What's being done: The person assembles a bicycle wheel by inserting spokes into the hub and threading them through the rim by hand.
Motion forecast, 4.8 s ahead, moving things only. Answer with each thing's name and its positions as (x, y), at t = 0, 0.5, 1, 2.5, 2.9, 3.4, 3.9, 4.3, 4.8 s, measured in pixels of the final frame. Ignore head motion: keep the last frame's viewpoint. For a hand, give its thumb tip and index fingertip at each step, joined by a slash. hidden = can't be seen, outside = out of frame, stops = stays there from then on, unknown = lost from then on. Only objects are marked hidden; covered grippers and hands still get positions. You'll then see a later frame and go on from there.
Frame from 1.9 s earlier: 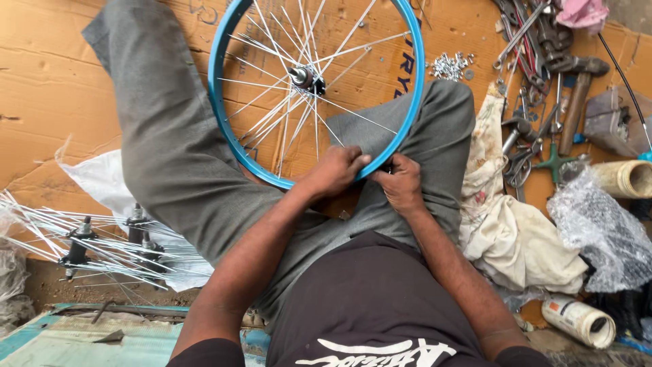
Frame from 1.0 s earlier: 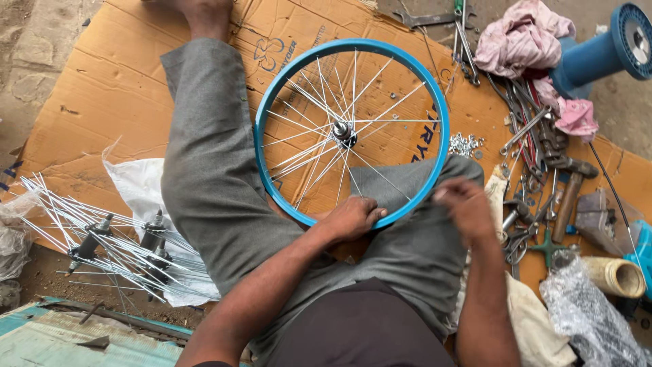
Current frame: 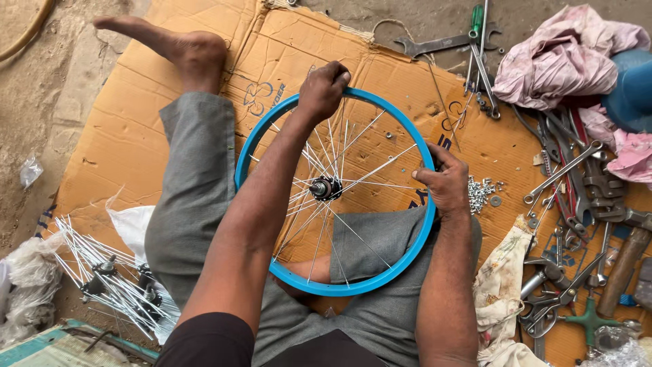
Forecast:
blue-rimmed spoked bicycle wheel: (331, 190) (333, 191) (329, 191) (333, 188) (333, 189) (331, 183) (334, 185) (336, 176) (334, 167)
left hand: (346, 70)/(345, 72) (355, 84)/(348, 85) (299, 100)/(298, 91) (263, 108)/(265, 112) (265, 114)/(263, 113) (245, 163)/(240, 147) (251, 171)/(252, 160) (239, 165)/(243, 175) (291, 226)/(290, 219)
right hand: (415, 173)/(422, 146) (415, 174)/(424, 145) (412, 174)/(418, 146) (414, 170)/(419, 143) (414, 170)/(418, 144) (412, 161)/(414, 137) (414, 163)/(415, 142) (420, 157)/(417, 136) (421, 151)/(419, 134)

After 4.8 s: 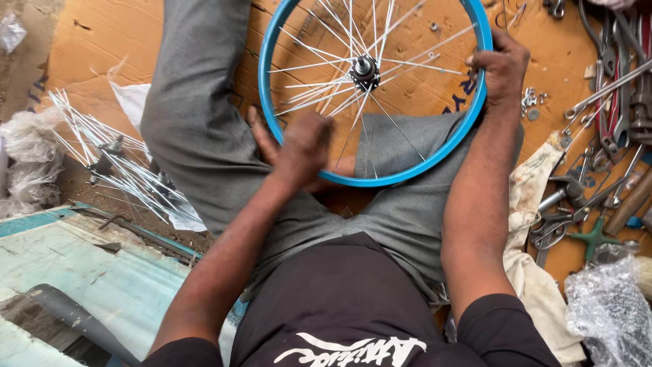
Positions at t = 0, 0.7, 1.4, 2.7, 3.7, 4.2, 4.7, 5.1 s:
blue-rimmed spoked bicycle wheel: (370, 74) (375, 83) (374, 77) (379, 74) (374, 74) (376, 67) (370, 45) (372, 53)
left hand: (323, 128)/(324, 120) (382, 177)/(381, 172) (390, 172)/(382, 170) (343, 158)/(351, 148) (356, 175)/(346, 166) (405, 84)/(390, 70) (412, 60)/(392, 34) (398, 67)/(400, 55)
right hand: (474, 60)/(474, 41) (476, 64)/(481, 37) (476, 61)/(483, 34) (479, 54)/(483, 27) (477, 62)/(484, 32) (477, 65)/(485, 38) (469, 71)/(479, 49) (489, 45)/(479, 58)

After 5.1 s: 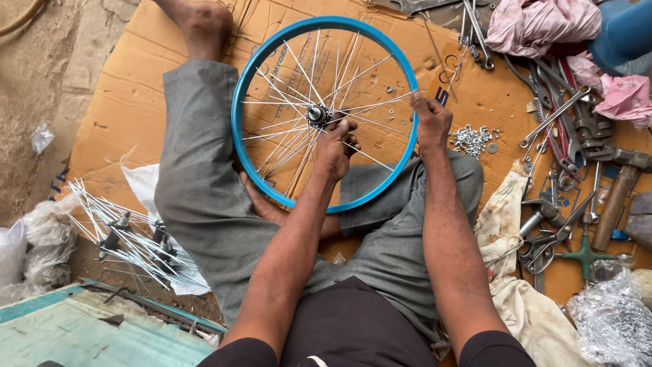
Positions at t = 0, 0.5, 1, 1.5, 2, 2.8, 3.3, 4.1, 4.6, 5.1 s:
blue-rimmed spoked bicycle wheel: (322, 115) (322, 115) (321, 116) (310, 116) (312, 122) (313, 125) (315, 123) (320, 120) (318, 114) (302, 110)
left hand: (346, 122)/(347, 113) (350, 132)/(351, 125) (349, 148)/(355, 164) (350, 185)/(348, 181) (354, 189)/(350, 186) (361, 189)/(357, 185) (362, 189)/(358, 185) (359, 182)/(355, 177) (360, 190)/(359, 189) (351, 180)/(348, 181)
right hand: (412, 96)/(410, 106) (415, 92)/(409, 111) (422, 94)/(410, 112) (426, 170)/(420, 161) (373, 215)/(371, 209) (360, 209)/(363, 207) (366, 207)/(370, 206) (369, 203)/(376, 204) (369, 200)/(373, 199) (348, 198)/(354, 187)

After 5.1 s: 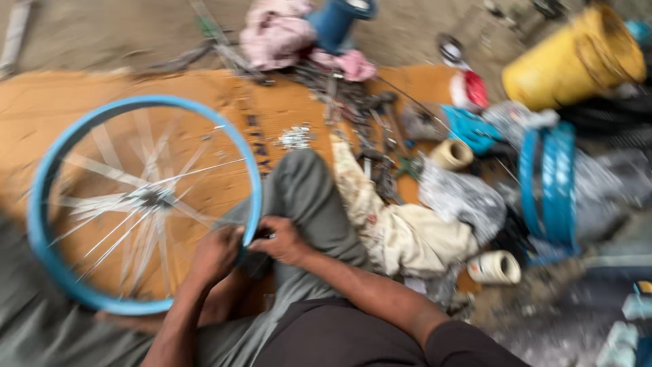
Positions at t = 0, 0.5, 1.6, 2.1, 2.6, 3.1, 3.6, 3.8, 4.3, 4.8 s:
blue-rimmed spoked bicycle wheel: (149, 202) (150, 199) (138, 220) (164, 204) (192, 194) (195, 189) (164, 197) (162, 201) (176, 205) (176, 204)
left hand: (240, 231)/(237, 234) (231, 234)/(228, 246) (218, 243)/(218, 245) (234, 230)/(233, 234) (249, 222)/(248, 225) (252, 225)/(251, 223) (240, 219)/(241, 223) (245, 222)/(247, 225) (258, 239)/(260, 233) (260, 235)/(262, 230)
right hand: (250, 245)/(248, 233) (247, 246)/(244, 233) (204, 298)/(191, 285) (196, 317)/(174, 292) (193, 302)/(179, 283) (195, 302)/(191, 293) (237, 292)/(232, 289) (276, 261)/(269, 261) (279, 233)/(278, 227) (276, 232)/(278, 230)

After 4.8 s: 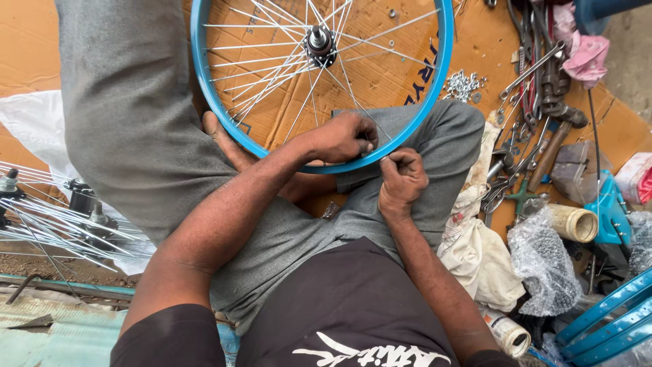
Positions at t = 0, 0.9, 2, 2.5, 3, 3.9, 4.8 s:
blue-rimmed spoked bicycle wheel: (322, 46) (326, 49) (328, 48) (332, 41) (334, 39) (326, 37) (335, 32)
left hand: (368, 149)/(371, 145) (372, 150)/(375, 147) (377, 150)/(375, 146) (382, 142)/(369, 143) (379, 144)/(370, 144) (365, 141)/(354, 139) (362, 121)/(348, 130)
right hand: (379, 159)/(387, 161) (378, 161)/(386, 161) (379, 157)/(390, 158) (377, 153)/(384, 152) (379, 155)/(383, 153) (458, 148)/(460, 139) (472, 140)/(472, 134)

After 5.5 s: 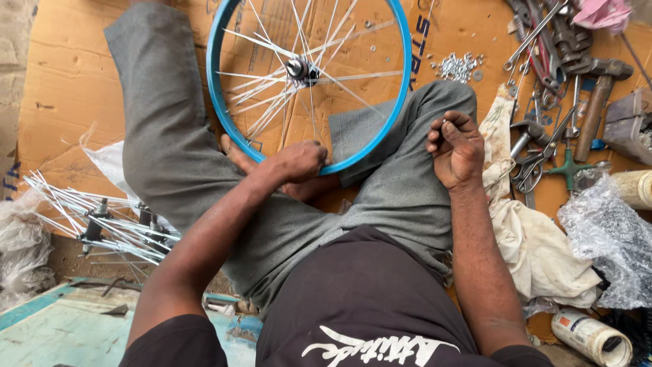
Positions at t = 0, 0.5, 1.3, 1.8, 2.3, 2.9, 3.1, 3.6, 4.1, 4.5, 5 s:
blue-rimmed spoked bicycle wheel: (307, 71) (304, 72) (299, 71) (305, 70) (305, 75) (293, 72) (291, 69) (302, 62) stops
left hand: (327, 160)/(318, 162) (352, 135)/(350, 137) (359, 134)/(357, 135) (353, 135)/(350, 132) (354, 138)/(352, 135) (357, 137)/(353, 137) (357, 140)/(350, 140) (363, 141)/(355, 144) stops
right hand: (450, 123)/(450, 116) (433, 132)/(432, 126) (369, 153)/(375, 148) (371, 153)/(377, 150) (367, 154)/(375, 153) (371, 149)/(379, 145) (369, 146)/(377, 122) (365, 152)/(370, 127) stops

